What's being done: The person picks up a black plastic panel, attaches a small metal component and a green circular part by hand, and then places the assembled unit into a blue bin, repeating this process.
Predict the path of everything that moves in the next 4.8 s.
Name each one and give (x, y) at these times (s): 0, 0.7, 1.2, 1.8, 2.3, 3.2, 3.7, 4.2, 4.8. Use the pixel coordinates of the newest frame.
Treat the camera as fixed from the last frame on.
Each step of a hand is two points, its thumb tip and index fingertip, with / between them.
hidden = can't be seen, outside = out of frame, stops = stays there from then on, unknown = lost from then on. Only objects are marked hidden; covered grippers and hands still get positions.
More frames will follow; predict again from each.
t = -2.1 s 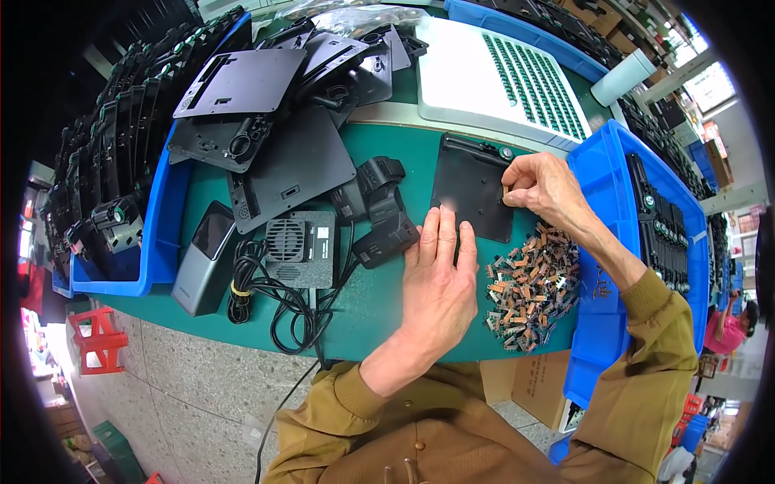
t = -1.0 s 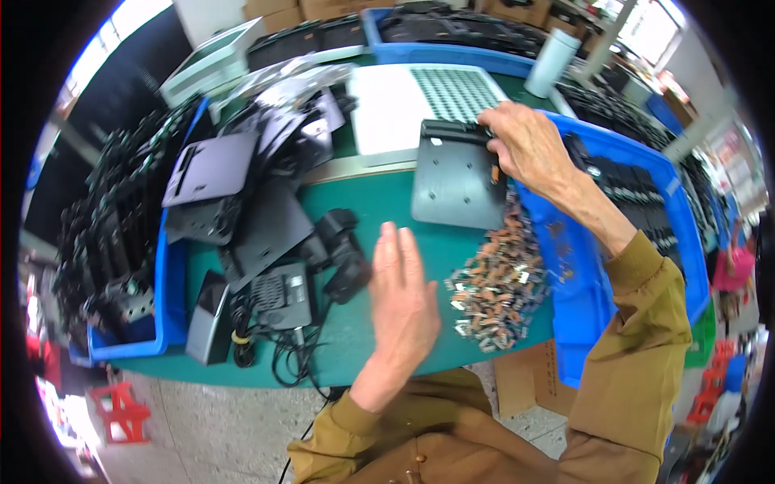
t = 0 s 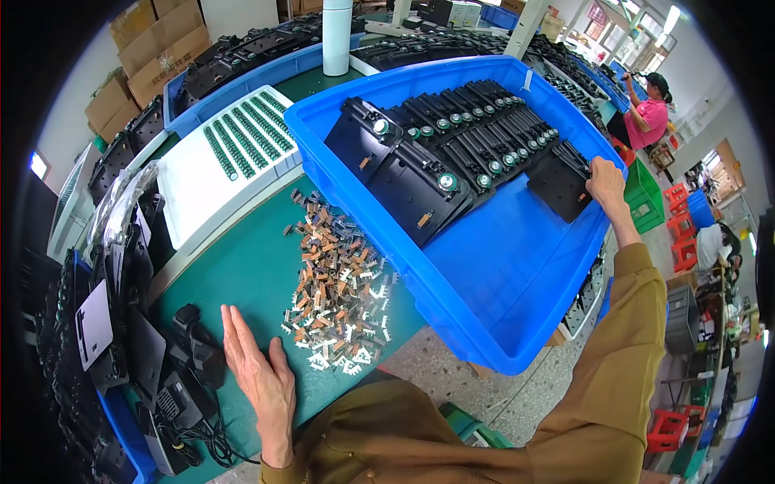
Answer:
black plastic panel: (562, 181) (554, 180) (536, 189) (536, 189) (536, 189) (536, 189) (536, 189) hidden hidden
black plastic panel: (128, 258) (128, 258) (128, 258) (128, 258) (133, 257) (96, 186) (208, 282) (226, 280) (248, 267)
left hand: (270, 344)/(230, 308) (272, 345)/(239, 309) (291, 338)/(261, 303) (299, 339)/(273, 305) (301, 337)/(275, 307) (297, 326)/(265, 302) (277, 335)/(226, 315) (276, 334)/(251, 296) (288, 336)/(263, 299)
right hand: (591, 181)/(595, 172) (577, 184)/(580, 170) (564, 109)/(565, 96) (172, 244)/(168, 229) (138, 238)/(139, 231) (113, 153)/(109, 145) (274, 267)/(235, 261) (299, 294)/(285, 292) (263, 237)/(254, 214)

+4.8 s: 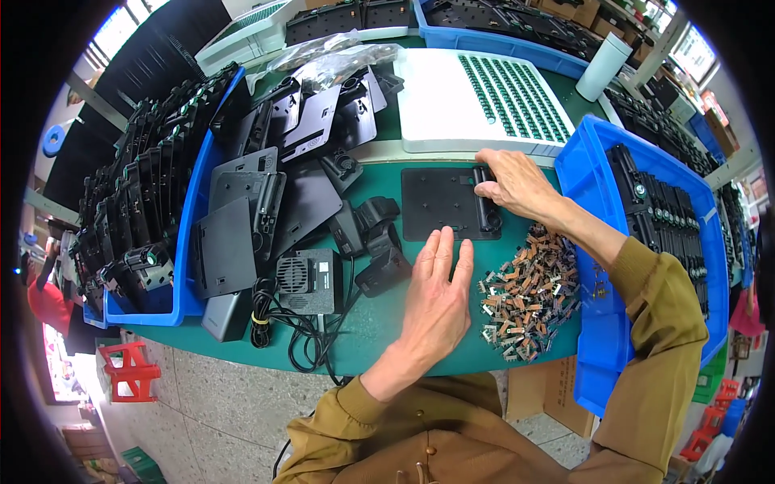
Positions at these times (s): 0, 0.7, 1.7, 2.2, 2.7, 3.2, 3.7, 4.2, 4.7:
black plastic panel: (451, 203) (463, 223) (459, 210) stops
green circular part: hidden hidden (490, 120) (498, 113) (487, 158) (483, 167) stops
left hand: (457, 288)/(464, 244) (471, 294)/(481, 255) (463, 282)/(472, 239) (470, 278)/(473, 240) stops
right hand: (483, 189)/(483, 164) (460, 184)/(433, 176) (496, 123)/(493, 118) (497, 109)/(500, 108) (494, 161)/(483, 152) (492, 177)/(486, 164) (493, 178)/(491, 163) (486, 172)/(485, 164) (501, 157)/(498, 146)

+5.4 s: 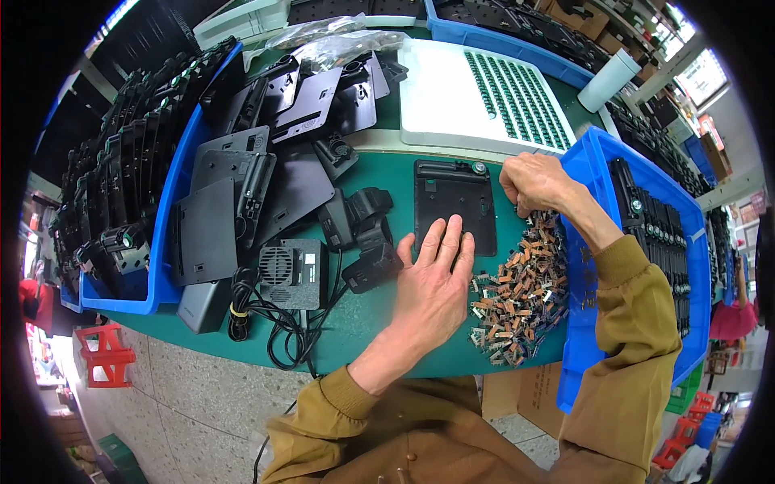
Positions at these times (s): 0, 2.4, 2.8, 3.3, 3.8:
right hand: (528, 218)/(524, 203) (495, 199)/(488, 199) stops

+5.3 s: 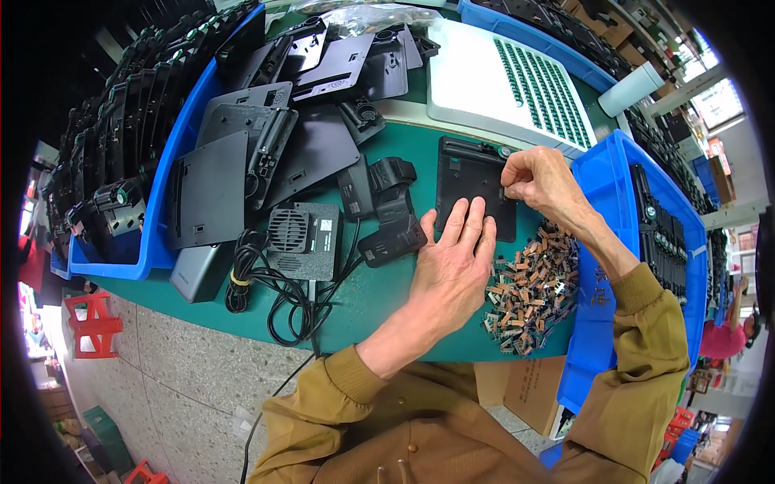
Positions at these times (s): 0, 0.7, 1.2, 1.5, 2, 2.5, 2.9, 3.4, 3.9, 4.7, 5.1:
black plastic panel: hidden (476, 187) (477, 187) (475, 188) (476, 189) (476, 189) (476, 189) (478, 189) (482, 191) (550, 162) (687, 235)
green circular part: (505, 151) (505, 151) (505, 151) (505, 151) (505, 151) (505, 151) (505, 151) (505, 151) (505, 151) (604, 145) hidden
small copper metal clip: (504, 192) (506, 192) (508, 192) (508, 193) (510, 194) (507, 193) (510, 193) (511, 194) (511, 194) (575, 182) (692, 262)
right hand: (513, 190)/(512, 186) (514, 196)/(511, 183) (515, 195)/(513, 185) (517, 193)/(512, 184) (515, 196)/(514, 188) (517, 195)/(514, 187) (522, 198)/(519, 184) (515, 168)/(511, 145) (515, 168)/(507, 147) (596, 159)/(597, 128) (711, 265)/(713, 260)

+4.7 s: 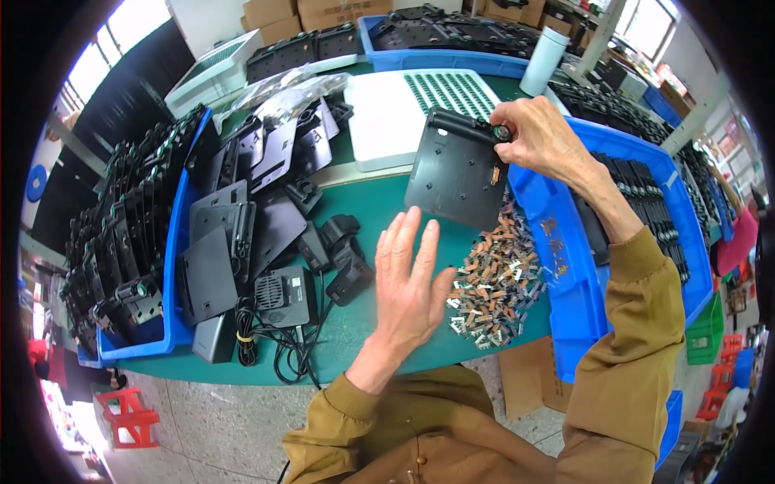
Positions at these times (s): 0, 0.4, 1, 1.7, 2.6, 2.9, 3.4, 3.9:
black plastic panel: (459, 169) (629, 168) (660, 280) (650, 277) (650, 273) (650, 273) (650, 273) hidden
black plastic panel: (274, 156) (274, 156) (274, 156) (274, 156) (274, 156) (274, 156) (281, 153) (335, 113)
small copper metal clip: (495, 175) (651, 192) (666, 302) (652, 297) hidden hidden hidden hidden
right hand: (507, 146)/(499, 119) (670, 183)/(672, 178) (681, 299)/(687, 294) (666, 293)/(673, 284) (647, 190)/(648, 177) (403, 157)/(407, 150) (297, 150)/(311, 125) (374, 107)/(369, 95)

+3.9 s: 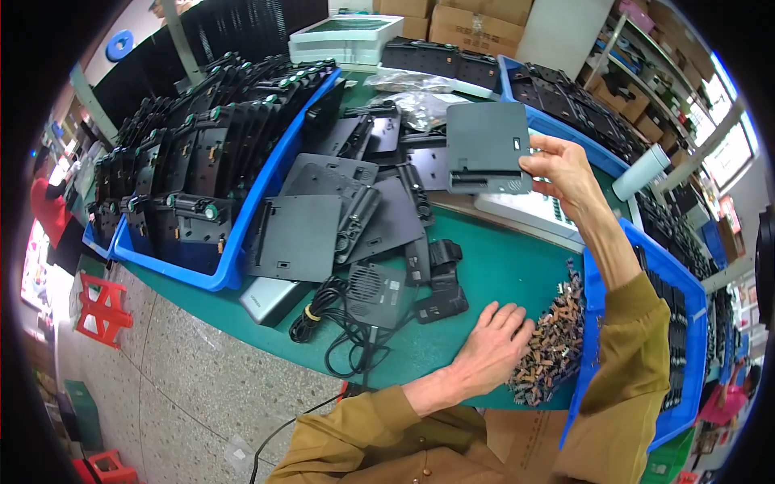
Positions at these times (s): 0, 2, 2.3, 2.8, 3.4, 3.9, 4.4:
black plastic panel: (488, 148) (502, 268) stops
green circular part: hidden (541, 194) (543, 194) (533, 234) (524, 240) stops
left hand: (524, 351)/(529, 324) (507, 331)/(501, 297) (508, 330)/(501, 294) (502, 328)/(494, 294) stops
right hand: (521, 161)/(516, 145) (543, 197)/(543, 193) (546, 195)/(548, 191) (536, 230)/(531, 224) (530, 241)/(529, 237) (535, 244)/(530, 235) (537, 242)/(528, 231)

